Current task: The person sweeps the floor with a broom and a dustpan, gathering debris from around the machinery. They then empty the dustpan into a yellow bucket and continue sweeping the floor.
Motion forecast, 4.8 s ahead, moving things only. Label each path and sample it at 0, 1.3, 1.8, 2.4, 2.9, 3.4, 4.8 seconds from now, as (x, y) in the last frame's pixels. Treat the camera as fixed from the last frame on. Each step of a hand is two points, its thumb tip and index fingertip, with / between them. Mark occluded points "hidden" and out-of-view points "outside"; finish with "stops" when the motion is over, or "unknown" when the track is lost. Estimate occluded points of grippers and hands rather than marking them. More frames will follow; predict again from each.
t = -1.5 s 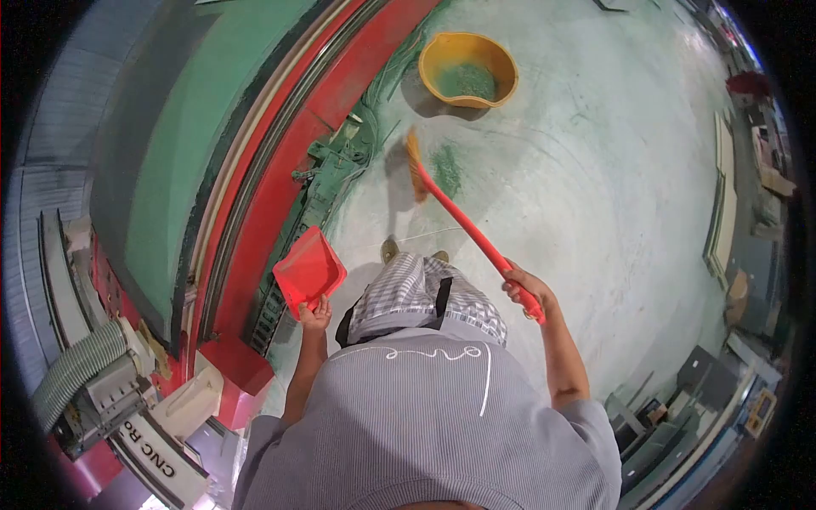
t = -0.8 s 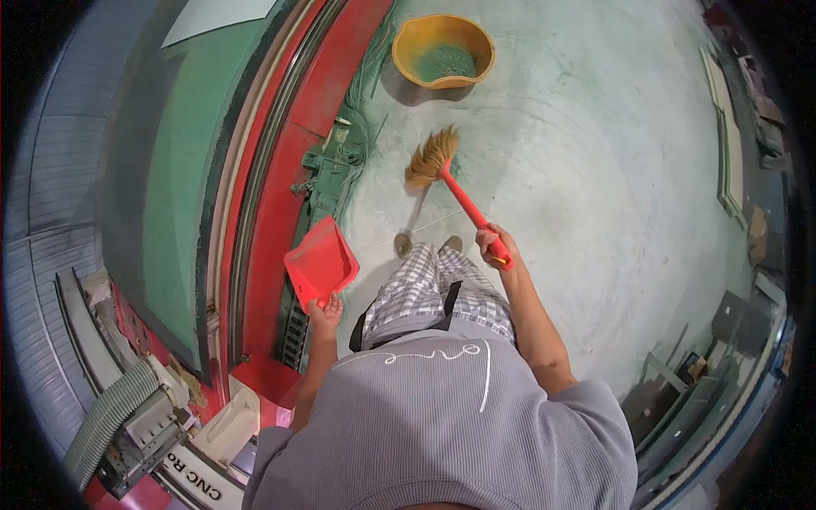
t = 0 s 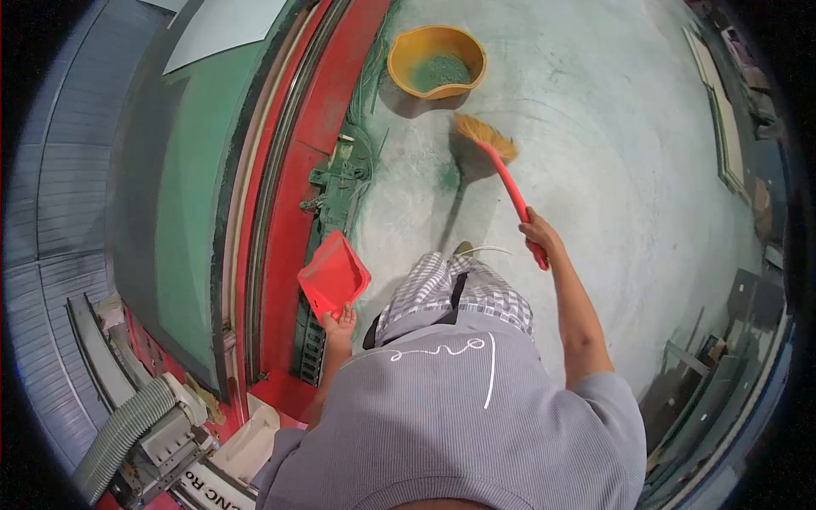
red plastic dustpan: (334, 275) (323, 308) (319, 324) (315, 307) (327, 303) (337, 300) (366, 294)
red-handled straw broom: (511, 189) (452, 239) (469, 274) (444, 244) (384, 273) (449, 236) (482, 204)
left hand: (326, 309)/(339, 306) (320, 340)/(333, 335) (324, 348)/(338, 342) (317, 334)/(331, 331) (328, 326)/(342, 323) (339, 325)/(353, 320) (377, 321)/(384, 317)
right hand: (524, 227)/(524, 214) (465, 264)/(468, 270) (484, 318)/(485, 307) (460, 271)/(462, 276) (435, 311)/(432, 294) (498, 265)/(493, 256) (546, 222)/(550, 233)

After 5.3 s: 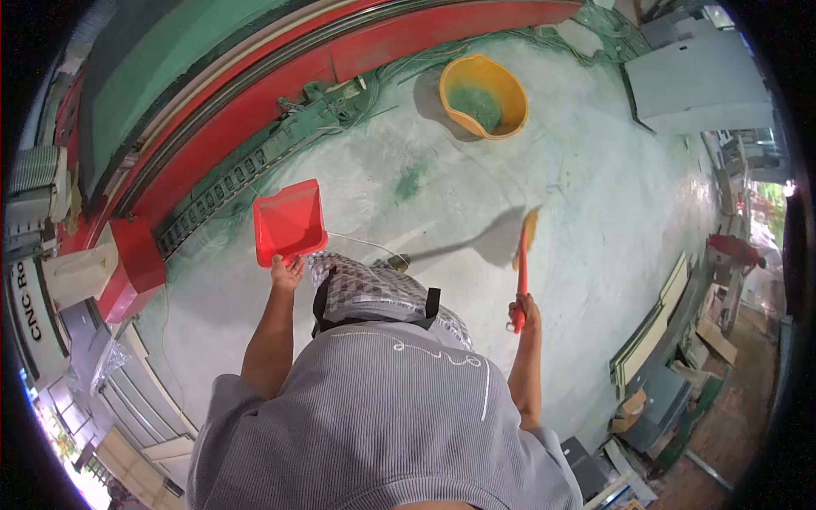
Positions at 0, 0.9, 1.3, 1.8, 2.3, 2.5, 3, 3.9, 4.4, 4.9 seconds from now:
red plastic dustpan: (288, 223) (277, 248) (287, 220) (261, 189) (239, 183) (237, 181) (239, 192) (238, 228) (263, 239) (307, 241)
red-handled straw broom: (523, 265) (459, 206) (469, 236) (426, 263) (382, 171) (377, 175) (360, 223) (384, 253) (390, 273) (433, 279)
left hand: (276, 254)/(284, 256) (273, 279)/(284, 275) (277, 252)/(290, 254) (247, 217)/(259, 223) (224, 210)/(233, 218) (214, 209)/(226, 216) (222, 212)/(230, 218) (229, 255)/(241, 260) (249, 267)/(262, 271) (293, 270)/(306, 273)
right hand: (518, 293)/(520, 294) (485, 247)/(484, 237) (479, 296)/(479, 294) (413, 316)/(414, 318) (386, 209)/(379, 204) (379, 196)/(374, 200) (354, 268)/(348, 265) (402, 304)/(402, 307) (426, 337)/(423, 327) (469, 338)/(468, 327)

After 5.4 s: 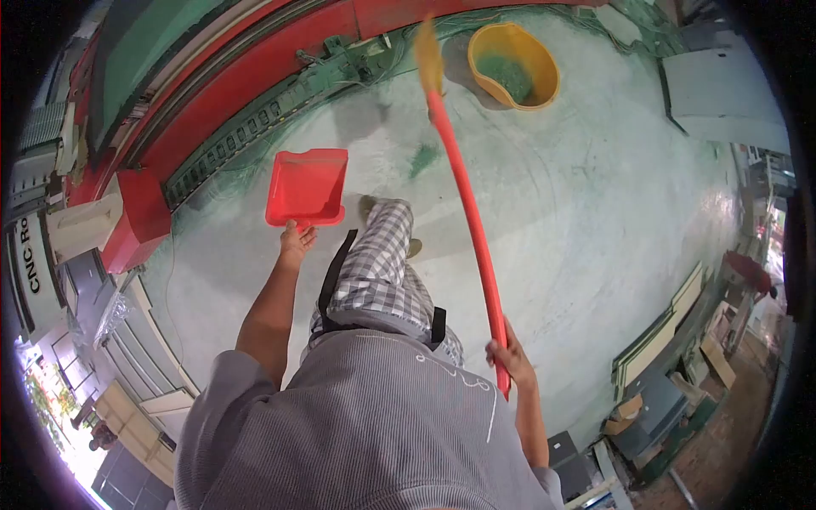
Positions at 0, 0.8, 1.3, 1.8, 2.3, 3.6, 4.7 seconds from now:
red plastic dustpan: (307, 187) (360, 129) (408, 196) (405, 196) (381, 188) (385, 188) (387, 203)
red-handled straw broom: (469, 204) (520, 183) (542, 205) (514, 209) (499, 207) (446, 194) (472, 171)
left hand: (290, 217)/(304, 222) (337, 159)/(350, 168) (398, 224)/(408, 232) (397, 209)/(398, 217) (379, 203)/(376, 213) (381, 198)/(381, 207) (384, 226)/(383, 235)
right hand: (493, 341)/(496, 317) (542, 263)/(545, 262) (557, 236)/(558, 234) (524, 234)/(525, 225) (514, 235)/(516, 227) (486, 213)/(483, 204) (491, 197)/(492, 182)

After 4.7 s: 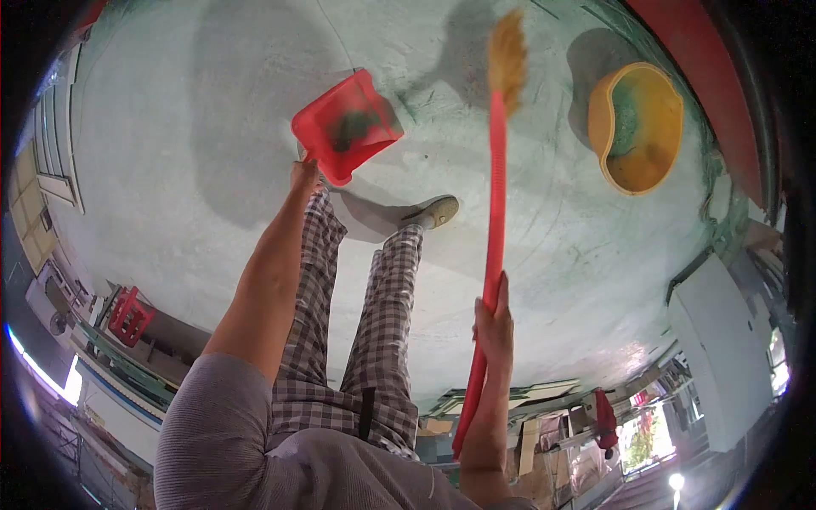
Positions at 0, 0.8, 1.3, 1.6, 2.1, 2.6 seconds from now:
red plastic dustpan: (347, 126) (351, 137) (610, 222) (693, 184) (705, 170) (693, 185)
red-handled straw broom: (496, 229) (450, 300) (568, 417) (610, 421) (663, 372) (657, 352)
left hand: (314, 158)/(307, 166) (325, 170)/(329, 177) (571, 251)/(553, 245) (669, 203)/(655, 188) (702, 175)/(688, 158) (679, 202)/(687, 195)
right hand: (480, 302)/(502, 275) (448, 401)/(463, 370) (515, 469)/(524, 453) (547, 475)/(550, 462) (628, 450)/(618, 446) (643, 439)/(629, 440)

